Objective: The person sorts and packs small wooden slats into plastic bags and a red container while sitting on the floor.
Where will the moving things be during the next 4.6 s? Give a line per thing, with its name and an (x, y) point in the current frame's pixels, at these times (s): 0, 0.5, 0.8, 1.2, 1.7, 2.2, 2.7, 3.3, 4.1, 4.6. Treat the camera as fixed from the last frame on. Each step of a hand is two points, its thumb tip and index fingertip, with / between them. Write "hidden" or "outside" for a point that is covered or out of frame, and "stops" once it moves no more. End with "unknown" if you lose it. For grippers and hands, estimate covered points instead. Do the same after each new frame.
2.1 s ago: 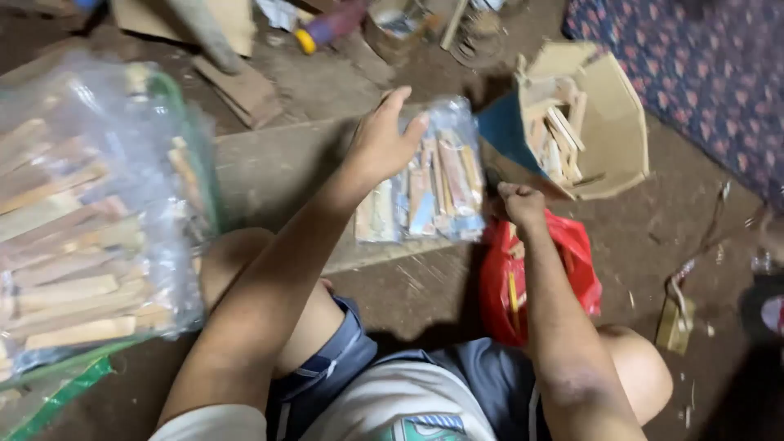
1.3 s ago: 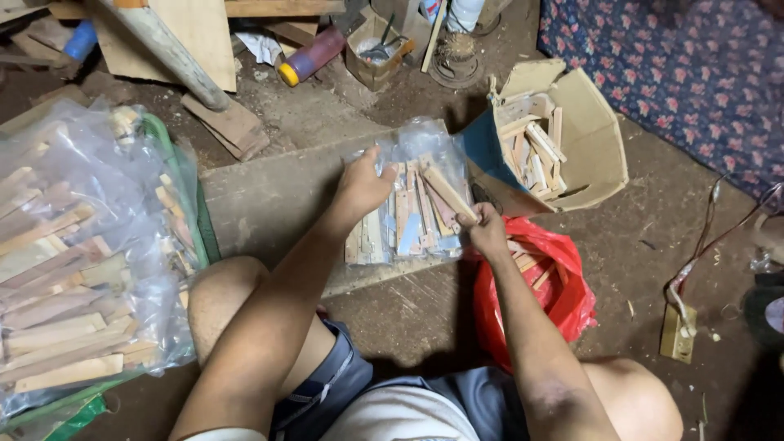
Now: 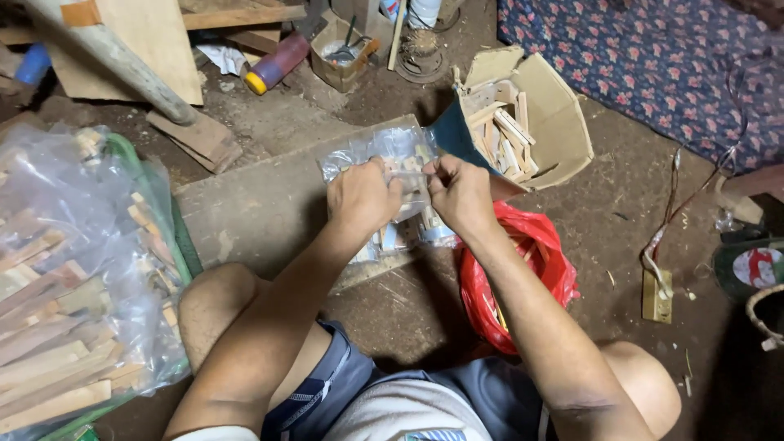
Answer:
clear plastic bag of wooden slats: (410, 190) (451, 182) (464, 195) (457, 191) (442, 188) (454, 193) (456, 190) (450, 191) (461, 171) (452, 151)
yellow slat: (501, 318) (501, 318) (495, 284) (569, 216) (455, 182) hidden hidden hidden hidden hidden
pale wooden slat: hidden hidden hidden hidden hidden (525, 265) (519, 242) (460, 166) hidden hidden
left hand: (393, 179)/(383, 181) (449, 177)/(448, 179) (464, 179)/(462, 181) (454, 180)/(452, 175) (449, 172)/(446, 173) (447, 179)/(447, 177) (452, 174)/(450, 173) (448, 170)/(446, 169) (447, 147)/(450, 149) (442, 133)/(440, 121)
right hand: (433, 183)/(426, 175) (543, 201)/(537, 205) (489, 299)/(499, 296) (565, 220)/(563, 217) (446, 194)/(450, 186) (515, 271)/(527, 278) (535, 242)/(535, 249) (460, 187)/(457, 176) (542, 111)/(539, 113) (530, 152)/(534, 154)

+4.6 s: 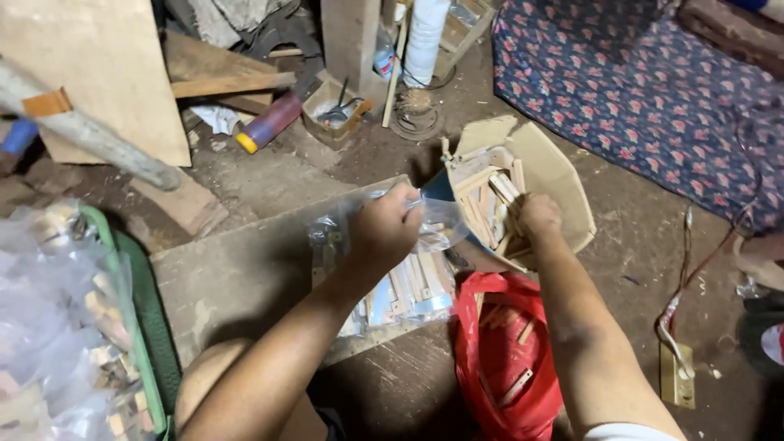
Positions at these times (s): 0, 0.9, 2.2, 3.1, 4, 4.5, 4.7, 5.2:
clear plastic bag of wooden slats: (432, 227) (428, 226) (429, 226) (426, 191) (284, 183) (232, 201) (200, 199) outside
yellow slat: hidden hidden hidden hidden (290, 245) (93, 320) outside outside
pale wooden slat: (506, 194) (440, 197) hidden hidden hidden hidden hidden hidden
left hand: (417, 213)/(416, 200) (417, 200)/(421, 200) (413, 202)/(416, 202) (441, 280)/(412, 201) (311, 264)/(247, 191) (227, 215)/(200, 195) (139, 228)/(117, 209) outside
right hand: (525, 210)/(530, 212) (446, 219)/(439, 202) (462, 210)/(463, 196) (458, 158)/(462, 142) (352, 240)/(315, 242) (260, 248)/(256, 253) (194, 194)/(178, 202) outside

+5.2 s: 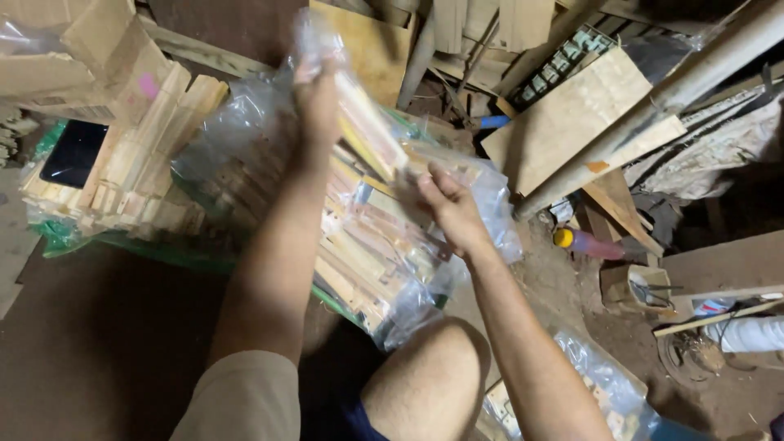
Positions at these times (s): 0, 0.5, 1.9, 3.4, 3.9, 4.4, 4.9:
clear plastic bag of wooden slats: (358, 113) (326, 131) hidden hidden hidden hidden hidden
clear plastic bag of wooden slats: hidden hidden (600, 431) outside outside outside outside
yellow slat: (359, 145) (334, 142) hidden hidden hidden hidden hidden
left hand: (330, 60)/(321, 57) (299, 84)/(266, 52) (597, 394)/(589, 370) (625, 422)/(652, 421) (681, 431)/(652, 427) outside/(660, 433) outside/(640, 434)
right hand: (424, 182)/(423, 173) (352, 175)/(368, 146) outside outside outside outside outside

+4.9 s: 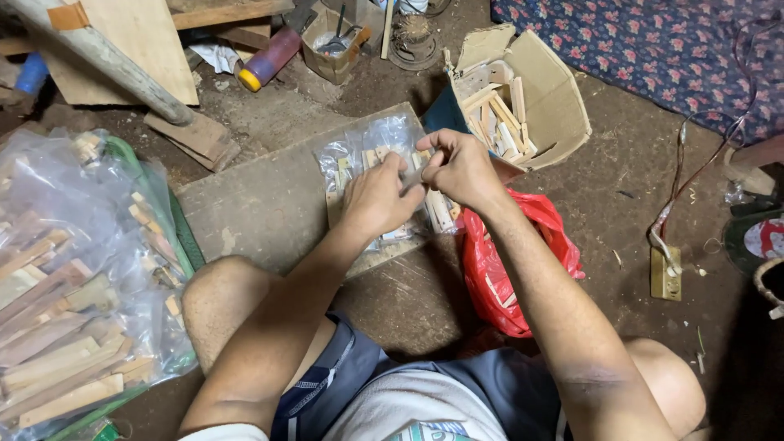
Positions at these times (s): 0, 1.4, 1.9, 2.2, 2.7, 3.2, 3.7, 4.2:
clear plastic bag of wooden slats: (412, 175) (420, 178) (425, 177) (423, 187) (435, 181) (422, 183) (434, 169) (436, 174)
pale wooden slat: hidden hidden (497, 247) (494, 239) (500, 160) (431, 172) hidden hidden
pale wooden slat: hidden (517, 290) (517, 290) (517, 290) (517, 290) (517, 290) (514, 292) (525, 207)
left hand: (418, 189)/(403, 173) (409, 161)/(403, 166) (421, 160)/(417, 161) (421, 178)/(418, 176) (423, 157)/(417, 166) (422, 157)/(423, 161) (429, 156)/(429, 154) (432, 154)/(430, 156)
right hand: (433, 175)/(420, 150) (486, 190)/(494, 207) (498, 238)/(500, 246) (488, 233)/(501, 246) (553, 192)/(555, 195) (441, 188)/(436, 181) (520, 271)/(535, 273) (555, 201)/(558, 210)

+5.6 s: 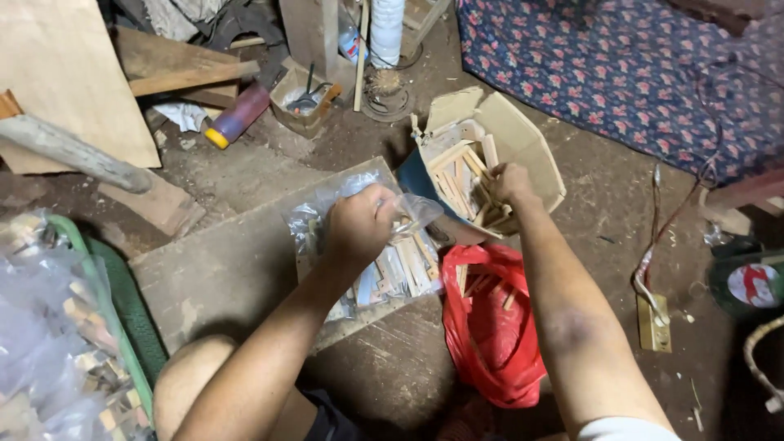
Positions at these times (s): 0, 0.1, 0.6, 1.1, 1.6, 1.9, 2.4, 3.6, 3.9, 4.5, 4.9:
clear plastic bag of wooden slats: (408, 217) (404, 218) (404, 219) (406, 219) (399, 223) (408, 223) (410, 221) (371, 221) (322, 218) (259, 185) (227, 193)
tan wooden slat: (480, 174) (477, 170) (474, 168) (419, 202) (399, 211) hidden hidden hidden hidden hidden hidden
left hand: (390, 205)/(391, 206) (388, 201)/(388, 204) (382, 197)/(383, 198) (389, 199)/(389, 203) (389, 201)/(396, 198) (392, 205)/(396, 205) (395, 196)/(396, 204) (373, 173)/(379, 172) (263, 137)/(278, 116) (223, 201)/(194, 151) (187, 175)/(178, 187)
right hand: (487, 183)/(491, 181) (480, 183)/(487, 181) (484, 172)/(494, 181) (452, 209)/(465, 193) (402, 229)/(401, 217) (507, 132)/(510, 137) (486, 150)/(497, 150) (381, 263)/(380, 177) (307, 269)/(321, 232) (301, 273)/(297, 249) (284, 278)/(284, 245)

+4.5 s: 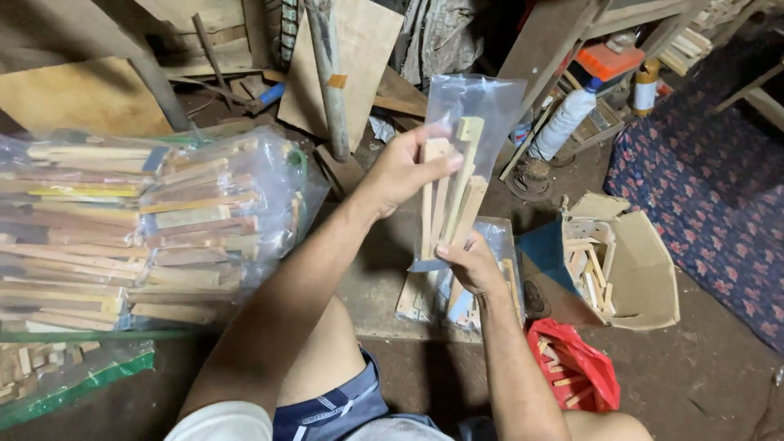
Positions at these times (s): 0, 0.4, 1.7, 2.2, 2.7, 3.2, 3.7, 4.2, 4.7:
clear plastic bag of wooden slats: (457, 174) (436, 170) (370, 150) (146, 120) (91, 149) (119, 151) hidden hidden hidden
left hand: (461, 164)/(451, 133) (443, 143)/(428, 149) (340, 95)/(348, 94) (51, 73)/(63, 74) (26, 147)/(23, 152) (47, 104)/(3, 91) (431, 155)/(423, 142) (452, 207)/(442, 195) (462, 198)/(451, 189)
right hand: (438, 253)/(442, 235) (428, 248)/(439, 227) (413, 207)/(405, 206) (235, 141)/(235, 142) (146, 156)/(168, 161) (256, 138)/(256, 145) (521, 279)/(523, 292) (504, 267)/(511, 267) (517, 268)/(517, 271)

